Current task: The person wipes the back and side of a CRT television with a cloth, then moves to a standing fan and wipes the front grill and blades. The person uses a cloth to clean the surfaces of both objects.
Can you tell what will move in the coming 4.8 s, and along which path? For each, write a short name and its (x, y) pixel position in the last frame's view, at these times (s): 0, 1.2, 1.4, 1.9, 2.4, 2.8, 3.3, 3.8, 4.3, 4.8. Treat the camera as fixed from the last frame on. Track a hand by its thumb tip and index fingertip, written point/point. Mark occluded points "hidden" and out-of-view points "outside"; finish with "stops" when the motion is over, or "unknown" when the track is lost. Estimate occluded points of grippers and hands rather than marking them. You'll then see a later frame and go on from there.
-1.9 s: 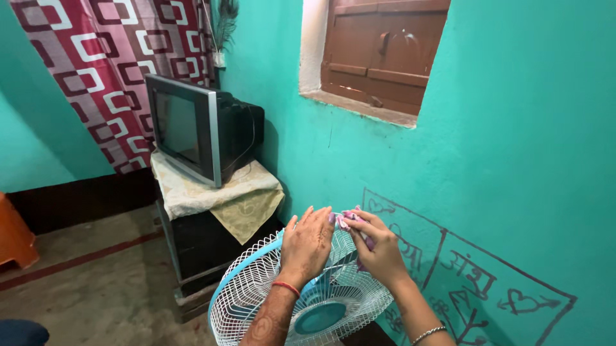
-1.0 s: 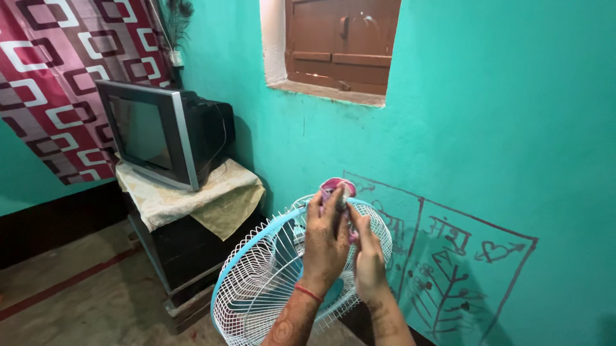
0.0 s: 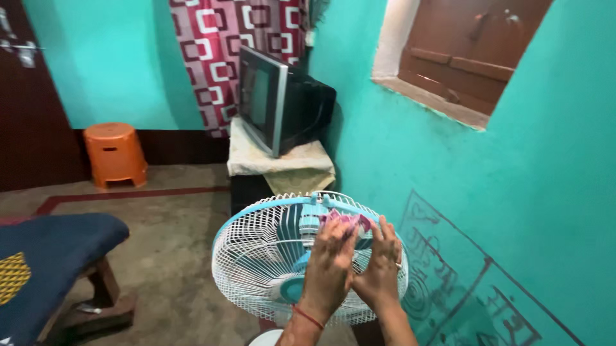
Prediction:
pink patterned cloth: (345, 224) (357, 197) (377, 207) (402, 230) (391, 256) (392, 267) (398, 255) (378, 217) (334, 198) (283, 180)
left hand: (344, 259)/(355, 226) (371, 219)/(372, 205) (395, 229)/(396, 213) (423, 256)/(418, 241) (411, 283)/(405, 265) (410, 298)/(399, 282) (404, 271)/(398, 256) (402, 243)/(396, 220) (338, 219)/(344, 200) (280, 208)/(290, 180)
right hand: (346, 259)/(373, 220) (368, 268)/(408, 238) (420, 265)/(404, 244) (432, 275)/(395, 265) (423, 282)/(396, 272) (422, 287)/(396, 276) (432, 285)/(404, 271) (424, 265)/(396, 256) (368, 223)/(364, 204) (321, 207)/(332, 179)

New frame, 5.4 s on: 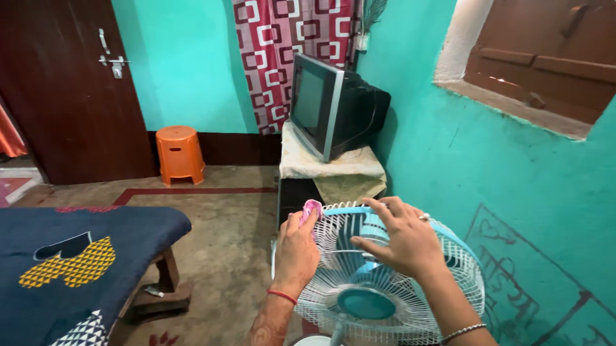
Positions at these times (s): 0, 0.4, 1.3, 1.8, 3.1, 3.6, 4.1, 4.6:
pink patterned cloth: (311, 210) (310, 204) (310, 215) (290, 239) (293, 288) (292, 295) (299, 321) (305, 324)
left hand: (310, 238)/(316, 209) (312, 226)/(318, 204) (310, 231)/(313, 212) (288, 253)/(292, 238) (289, 290)/(293, 282) (290, 295)/(291, 285) (295, 309)/(298, 301) (300, 313)/(305, 312)
right hand: (355, 240)/(366, 197) (356, 245)/(372, 201) (326, 256)/(328, 205) (313, 255)/(315, 209) (294, 262)/(293, 229) (315, 281)/(330, 257) (313, 324)/(336, 303) (387, 330)/(360, 313)

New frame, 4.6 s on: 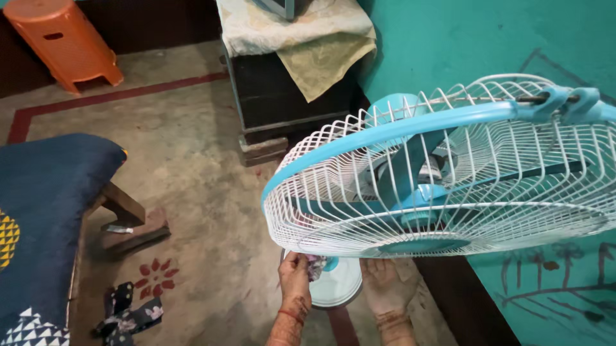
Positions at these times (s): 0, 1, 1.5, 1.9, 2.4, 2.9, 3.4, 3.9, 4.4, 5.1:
pink patterned cloth: (314, 264) (352, 256) (392, 253) (434, 258) (488, 267) (511, 271) (498, 270) (585, 260) outside outside
left hand: (306, 252)/(312, 249) (337, 240)/(332, 229) (341, 239)/(362, 230) (362, 247)/(386, 235) (403, 263)/(416, 261) (513, 308)/(512, 290) (527, 295)/(565, 275) (520, 304)/(566, 287) outside (608, 244)/outside
right hand: (419, 266)/(381, 246) (386, 234)/(368, 228) (427, 228)/(406, 217) (475, 231)/(448, 222) (539, 242)/(500, 229) (562, 248)/(520, 233) (504, 252)/(487, 249) (602, 239)/(579, 232) outside (581, 275)/outside

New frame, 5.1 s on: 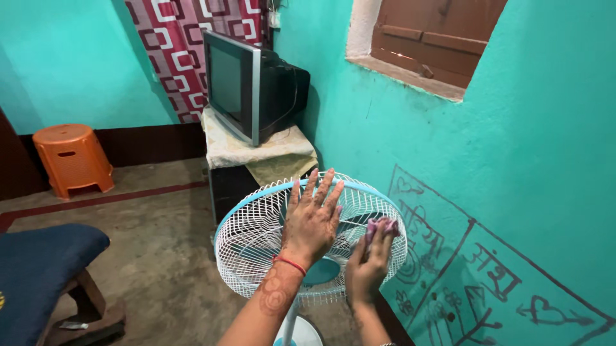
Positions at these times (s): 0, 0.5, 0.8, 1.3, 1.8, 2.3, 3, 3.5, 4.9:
pink patterned cloth: (381, 229) (367, 253) (372, 186) (346, 204) (330, 234) (336, 204) (316, 204) (321, 242) (283, 194)
left hand: (340, 208)/(341, 181) (339, 211)/(342, 185) (326, 210)/(329, 180) (302, 206)/(303, 178) (298, 204)/(295, 177) (294, 206)/(287, 180) (288, 206)/(283, 181) (290, 208)/(285, 182) (303, 199)/(294, 179)
right hand: (363, 237)/(382, 220) (350, 261)/(370, 251) (368, 195)/(377, 179) (336, 227)/(344, 207) (332, 250)/(334, 230) (332, 225)/(330, 200) (307, 221)/(311, 196) (311, 263)/(317, 237) (317, 177)/(316, 155)

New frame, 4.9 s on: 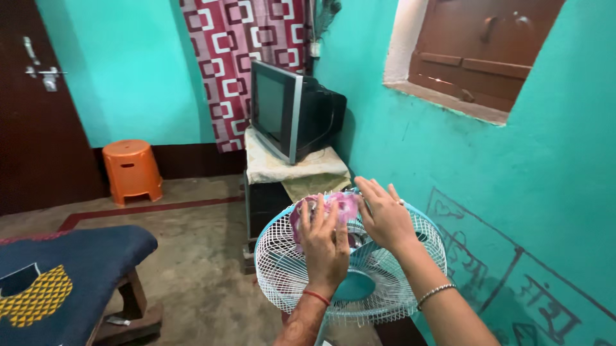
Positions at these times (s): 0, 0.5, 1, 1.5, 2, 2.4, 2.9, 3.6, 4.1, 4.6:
pink patterned cloth: (325, 212) (327, 226) (328, 233) (323, 230) (325, 276) (299, 218) (320, 253) (286, 224) (318, 270) (273, 234)
left hand: (344, 218)/(337, 199) (342, 238)/(337, 212) (338, 247)/(329, 230) (334, 245)/(323, 223) (333, 290)/(340, 277) (306, 226)/(303, 206) (333, 266)/(315, 245) (294, 241)/(280, 222) (329, 288)/(315, 266) (281, 247)/(273, 234)

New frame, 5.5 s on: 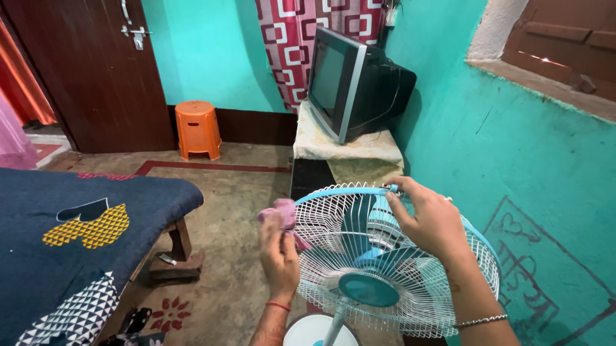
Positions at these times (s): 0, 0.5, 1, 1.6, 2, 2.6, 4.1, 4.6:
pink patterned cloth: (284, 219) (327, 267) (280, 225) (323, 271) (301, 271) (275, 258) (322, 294) (400, 301)
left hand: (286, 234)/(277, 208) (343, 288)/(329, 263) (280, 242)/(274, 225) (343, 292)/(325, 265) (295, 288)/(291, 271) (277, 274)/(268, 253) (316, 305)/(319, 288) (396, 305)/(401, 281)
right hand: (389, 197)/(391, 182) (387, 194)/(389, 181) (389, 194)/(391, 179) (388, 192)/(390, 175) (389, 192)/(391, 177) (386, 196)/(391, 181) (505, 274)/(471, 217) (406, 310)/(415, 287)

